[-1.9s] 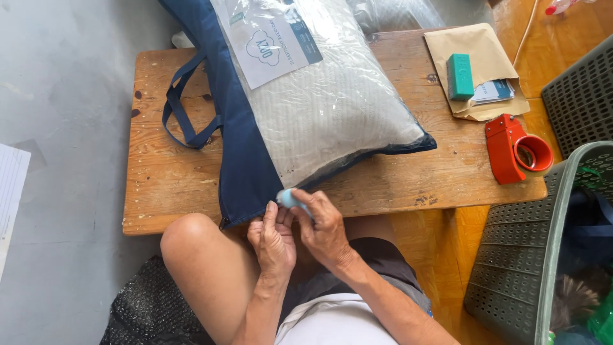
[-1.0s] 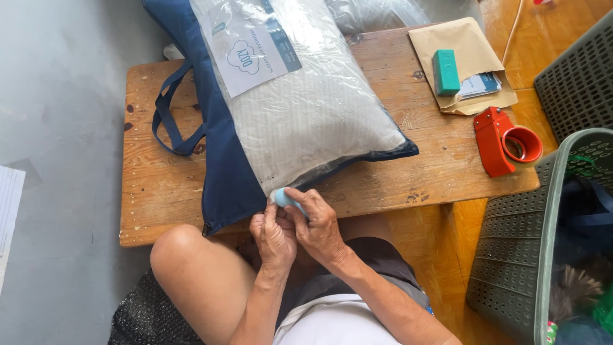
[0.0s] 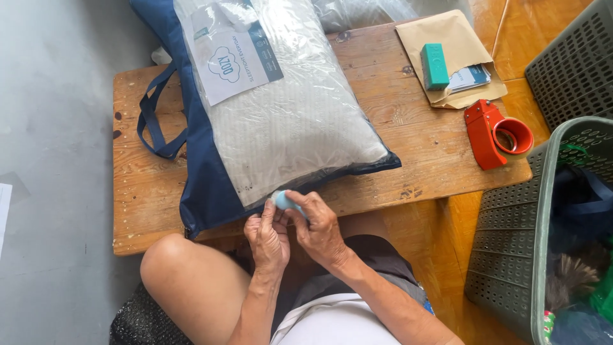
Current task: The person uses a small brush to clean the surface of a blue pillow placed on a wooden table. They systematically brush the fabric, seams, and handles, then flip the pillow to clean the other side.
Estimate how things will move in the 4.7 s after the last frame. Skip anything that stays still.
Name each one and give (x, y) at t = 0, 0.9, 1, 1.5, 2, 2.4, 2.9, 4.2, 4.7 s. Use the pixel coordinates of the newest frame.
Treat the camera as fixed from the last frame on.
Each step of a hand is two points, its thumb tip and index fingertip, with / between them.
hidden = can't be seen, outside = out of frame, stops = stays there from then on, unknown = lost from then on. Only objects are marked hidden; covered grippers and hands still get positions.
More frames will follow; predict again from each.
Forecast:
small light blue brush: (289, 202) (303, 199) (313, 194) (326, 191) (352, 186) (360, 186) (371, 185) (395, 186) (399, 189)
left hand: (272, 202)/(275, 209) (286, 194)/(294, 202) (284, 196)/(293, 203) (283, 195)/(292, 210) (302, 185)/(314, 199) (301, 187)/(312, 201) (324, 178)/(338, 188) (348, 176)/(366, 174) (327, 195)/(339, 199)
right hand: (290, 208)/(289, 191) (302, 204)/(302, 187) (310, 199)/(310, 183) (322, 195)/(324, 180) (345, 190)/(347, 175) (354, 189)/(355, 174) (363, 190)/(365, 174) (397, 188)/(401, 174) (395, 190)/(400, 177)

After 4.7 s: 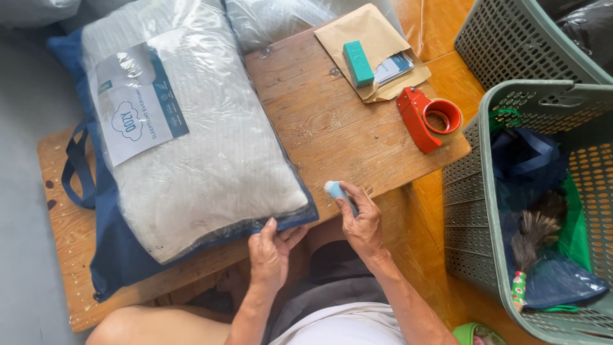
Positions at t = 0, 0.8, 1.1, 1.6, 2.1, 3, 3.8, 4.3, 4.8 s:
white pillow in clear and navy carry bag: (172, 144) (175, 138) (199, 132) (218, 116) (223, 122) (220, 126) (220, 130) (218, 137) (217, 135)
small light blue brush: (341, 196) (338, 177) (303, 235) (272, 222) (264, 246) (252, 245) (267, 229) (255, 241) (246, 248)
left hand: (272, 219)/(285, 220) (154, 207)/(103, 220) (163, 165)/(101, 158) (172, 180)/(156, 186) (225, 270)/(229, 272) (231, 266)/(227, 269) (219, 268)/(214, 271) (228, 262)/(236, 280) (231, 249)/(246, 246)
right hand: (337, 198)/(339, 183) (320, 181)/(328, 168) (273, 250)/(279, 237) (249, 236)/(260, 226) (267, 256)/(268, 227) (255, 253)/(250, 235) (268, 238)/(263, 224) (257, 252)/(248, 237) (253, 254)/(242, 241)

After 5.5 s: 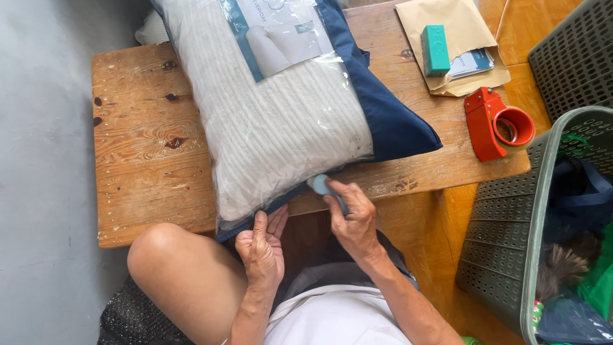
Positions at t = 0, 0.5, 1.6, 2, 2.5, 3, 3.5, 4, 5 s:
small light blue brush: (329, 190) (299, 243) (317, 197) (325, 194) (318, 200) (320, 200) (351, 193) (370, 195) (359, 198)
left hand: (261, 213)/(280, 212) (261, 212)/(279, 217) (283, 197)/(294, 200) (287, 202)/(296, 206) (298, 195)/(306, 202) (297, 200)/(308, 204) (307, 195)/(322, 198) (311, 193)/(328, 197) (338, 186)/(352, 193)
right hand: (326, 198)/(326, 183) (302, 244)/(295, 239) (315, 206)/(314, 191) (320, 205)/(319, 188) (318, 208)/(316, 191) (321, 207)/(320, 192) (346, 200)/(347, 184) (362, 202)/(366, 186) (356, 203)/(360, 188)

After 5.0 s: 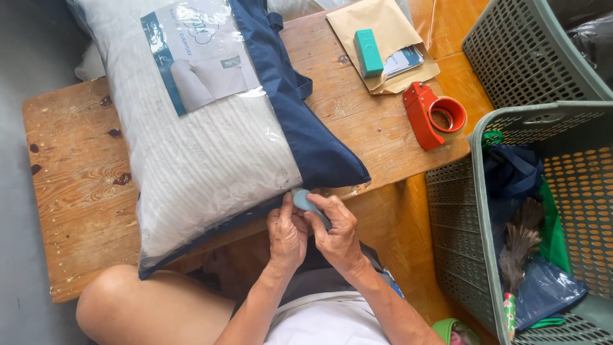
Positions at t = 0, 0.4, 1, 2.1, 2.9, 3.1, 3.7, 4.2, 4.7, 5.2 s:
white pillow in clear and navy carry bag: (206, 123) (206, 122) (203, 122) (203, 121) (199, 105) (178, 127) (179, 107) (195, 90) (184, 90) (192, 96)
small light blue brush: (310, 204) (320, 202) (358, 190) (376, 190) (361, 196) (355, 190) (290, 135) (305, 216) (301, 221) (193, 231)
left hand: (291, 195)/(304, 201) (291, 201)/(310, 200) (307, 194)/(324, 205) (323, 190)/(330, 208) (272, 228)/(273, 243) (175, 257)/(178, 259) (138, 198)/(122, 205) (161, 189)/(143, 198) (196, 202)/(202, 208) (202, 234)/(208, 232)
right hand: (309, 210)/(310, 194) (318, 208)/(319, 193) (352, 197)/(356, 183) (374, 196)/(377, 182) (358, 204)/(368, 182) (339, 194)/(348, 186) (288, 142)/(296, 138) (297, 222)/(303, 221) (295, 228)/(302, 223) (199, 230)/(191, 220)

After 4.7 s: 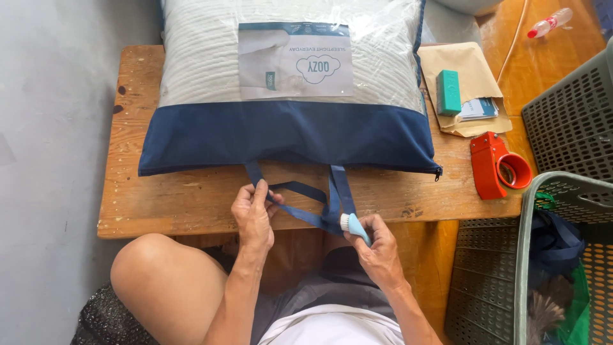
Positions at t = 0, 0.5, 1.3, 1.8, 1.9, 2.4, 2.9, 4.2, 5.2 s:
white pillow in clear and navy carry bag: (292, 77) (291, 84) (287, 89) (289, 89) (288, 89) (287, 83) (289, 84) (291, 78) (288, 85)
small light blue brush: (356, 228) (256, 206) (280, 172) (258, 171) (260, 206) (261, 181) (265, 223) (260, 197) (293, 215)
left hand: (263, 181)/(265, 188) (254, 212)/(258, 213) (254, 214)/(260, 213) (254, 215)/(260, 215) (253, 215)/(260, 215) (255, 219)/(262, 213) (261, 219)/(261, 208) (249, 186)/(239, 181) (274, 207)/(270, 203)
right hand: (348, 233)/(357, 230) (262, 207)/(258, 196) (283, 177)/(281, 169) (263, 182)/(264, 174) (266, 201)/(266, 197) (265, 193)/(263, 184) (270, 223)/(273, 221) (268, 204)/(272, 204) (296, 218)/(301, 215)

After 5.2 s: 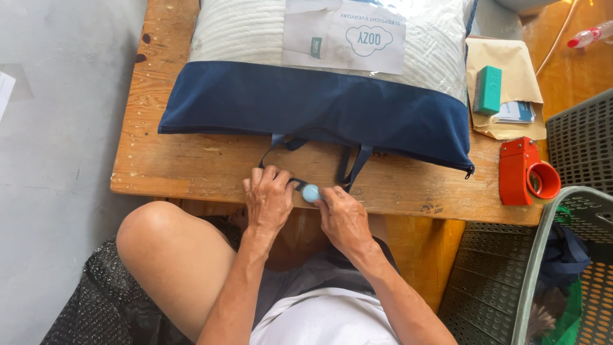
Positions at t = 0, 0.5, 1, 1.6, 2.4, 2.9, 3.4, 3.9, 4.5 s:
small light blue brush: (313, 195) (325, 185) (317, 185) (326, 181) (313, 191) (330, 191) (326, 196) (322, 213) (368, 158)
left hand: (293, 183)/(290, 179) (286, 192)/(279, 192) (285, 195)/(280, 195) (284, 196)/(279, 197) (302, 200)/(299, 199) (306, 206)/(303, 207) (308, 212)/(306, 214) (308, 215)/(304, 218) (308, 220)/(304, 225)
right hand: (317, 198)/(321, 195) (331, 195)/(325, 184) (324, 194)/(318, 183) (328, 190)/(323, 178) (320, 199)/(313, 188) (337, 202)/(331, 190) (331, 205)/(324, 192) (330, 214)/(322, 203) (371, 168)/(363, 156)

